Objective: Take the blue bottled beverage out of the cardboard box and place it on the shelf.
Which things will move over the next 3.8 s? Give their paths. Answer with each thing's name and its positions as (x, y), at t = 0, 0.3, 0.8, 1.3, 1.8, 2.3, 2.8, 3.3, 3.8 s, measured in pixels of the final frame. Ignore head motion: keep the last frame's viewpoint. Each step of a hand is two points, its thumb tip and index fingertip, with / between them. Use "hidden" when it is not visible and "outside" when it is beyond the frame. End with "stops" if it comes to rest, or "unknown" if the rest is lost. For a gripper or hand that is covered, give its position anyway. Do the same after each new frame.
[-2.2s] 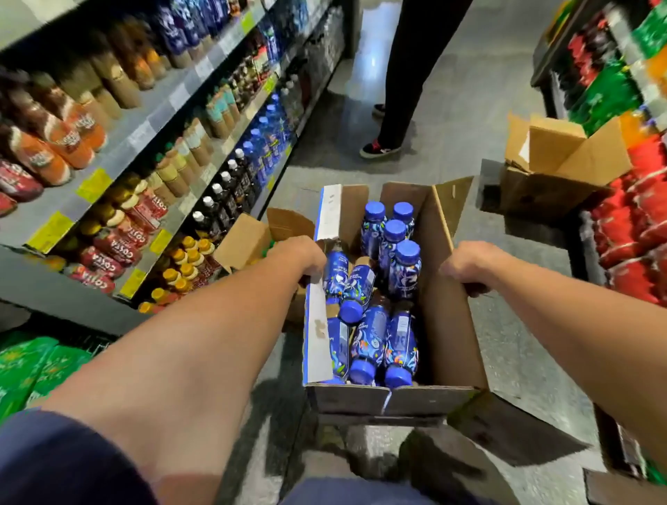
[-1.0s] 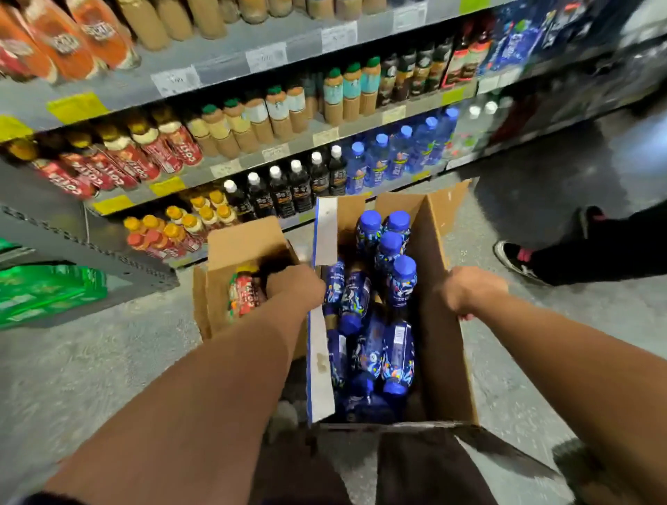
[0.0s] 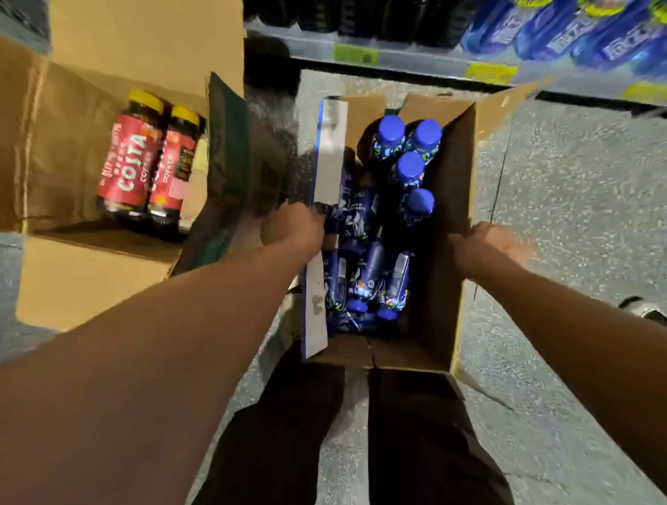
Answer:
open cardboard box with blue-white flap: (388, 234) (381, 206) (381, 196) (379, 212) stops
blue bottle of dark coffee: (406, 173) (406, 173) (406, 173) (406, 173) (395, 154) (427, 60) hidden hidden hidden
blue bottle of dark coffee: (415, 208) (415, 208) (415, 208) (415, 208) (413, 186) (519, 82) hidden hidden hidden
left hand: (314, 209)/(302, 223) (316, 189)/(304, 203) (319, 178)/(308, 181) (388, 156)/(397, 130) (391, 160)/(399, 138) (441, 29)/outside unknown
right hand: (452, 232)/(473, 239) (437, 209)/(455, 219) (430, 190)/(446, 203) (414, 195)/(430, 184) (410, 191)/(427, 185) (524, 60)/(569, 50) unknown

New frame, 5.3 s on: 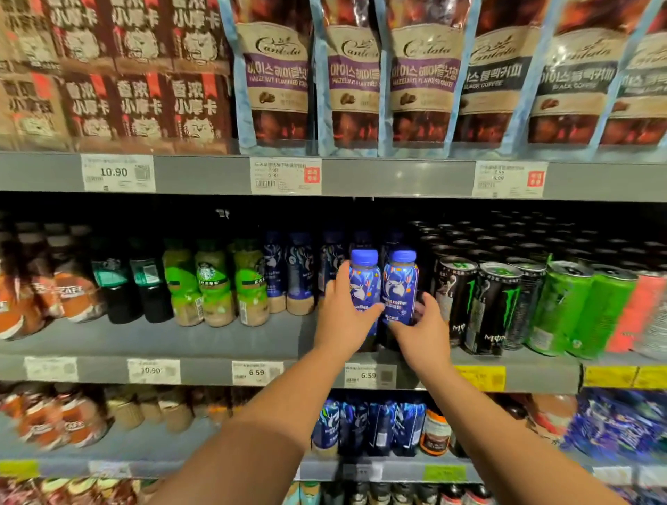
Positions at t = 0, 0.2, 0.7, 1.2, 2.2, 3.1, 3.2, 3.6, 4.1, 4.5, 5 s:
left hand: (380, 302)/(355, 267) (366, 342)/(358, 308) (374, 325)/(354, 318) (369, 325)/(351, 314) outside outside outside outside outside outside outside
right hand: (388, 324)/(402, 296) (381, 333)/(399, 315) (389, 333)/(404, 322) (399, 330)/(409, 324) outside outside outside outside outside outside outside

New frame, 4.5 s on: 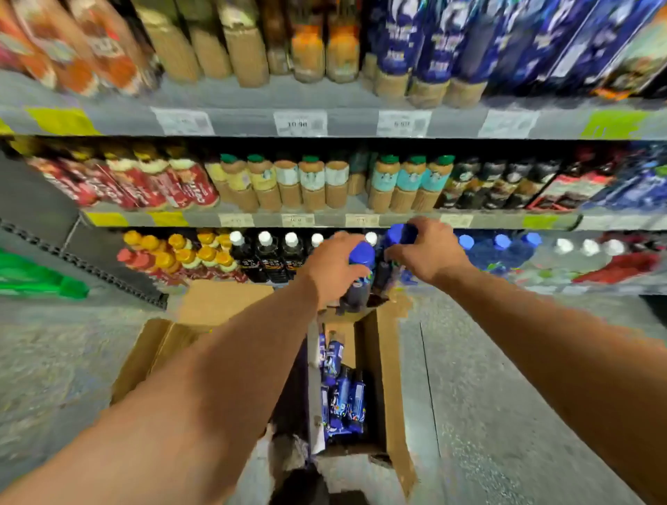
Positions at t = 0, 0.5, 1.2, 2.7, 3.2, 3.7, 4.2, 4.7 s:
blue bottle of latte: (357, 275) (426, 178) hidden outside outside outside outside outside
blue bottle of latte: (390, 258) (582, 159) hidden outside outside outside outside outside
left hand: (367, 268)/(360, 236) (462, 122)/(423, 34) unknown
right hand: (387, 251)/(403, 247) (525, 63)/(620, 53) unknown

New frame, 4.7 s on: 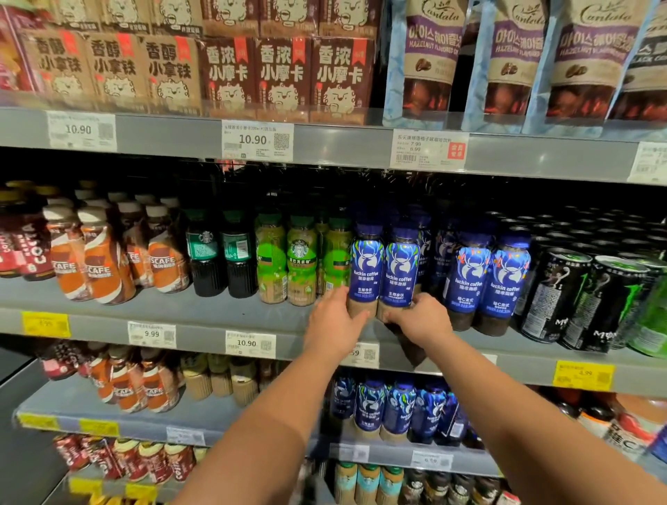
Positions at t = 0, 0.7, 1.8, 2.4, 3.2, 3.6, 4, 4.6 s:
left hand: (368, 308)/(354, 290) (302, 446)/(302, 426) outside outside outside outside outside outside
right hand: (384, 311)/(396, 311) (355, 463)/(366, 449) outside outside outside outside outside outside

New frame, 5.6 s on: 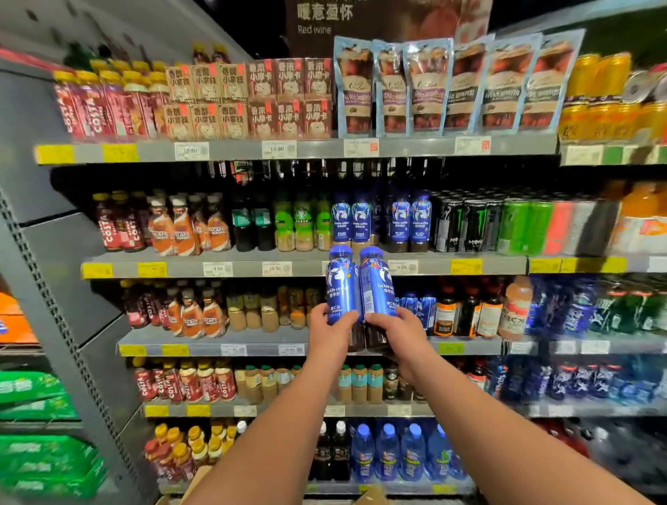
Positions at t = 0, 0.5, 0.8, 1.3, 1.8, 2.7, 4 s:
blue bottle of dark coffee: (343, 295) (348, 238) (370, 226) (407, 207) (400, 218) (400, 219) (390, 220)
blue bottle of dark coffee: (377, 295) (376, 241) (397, 229) (430, 207) (421, 219) (421, 219) (408, 219)
left hand: (355, 311)/(338, 304) (359, 261)/(353, 253) (384, 251)/(373, 238) (415, 232)/(400, 217) (410, 243)/(395, 231) (406, 248)/(394, 236) (325, 319)/(328, 315)
right hand: (363, 316)/(372, 311) (366, 266)/(375, 261) (386, 255)/(400, 248) (418, 233)/(429, 223) (410, 244)/(420, 235) (410, 250)/(422, 235) (348, 317)/(354, 317)

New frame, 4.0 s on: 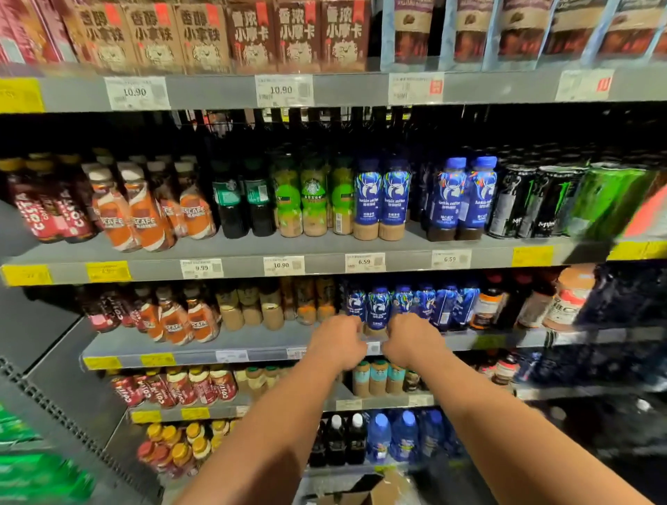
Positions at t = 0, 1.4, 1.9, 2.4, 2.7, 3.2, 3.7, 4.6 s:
left hand: (359, 339)/(360, 330) outside outside outside outside outside outside outside
right hand: (390, 337)/(395, 332) outside outside outside outside outside outside outside

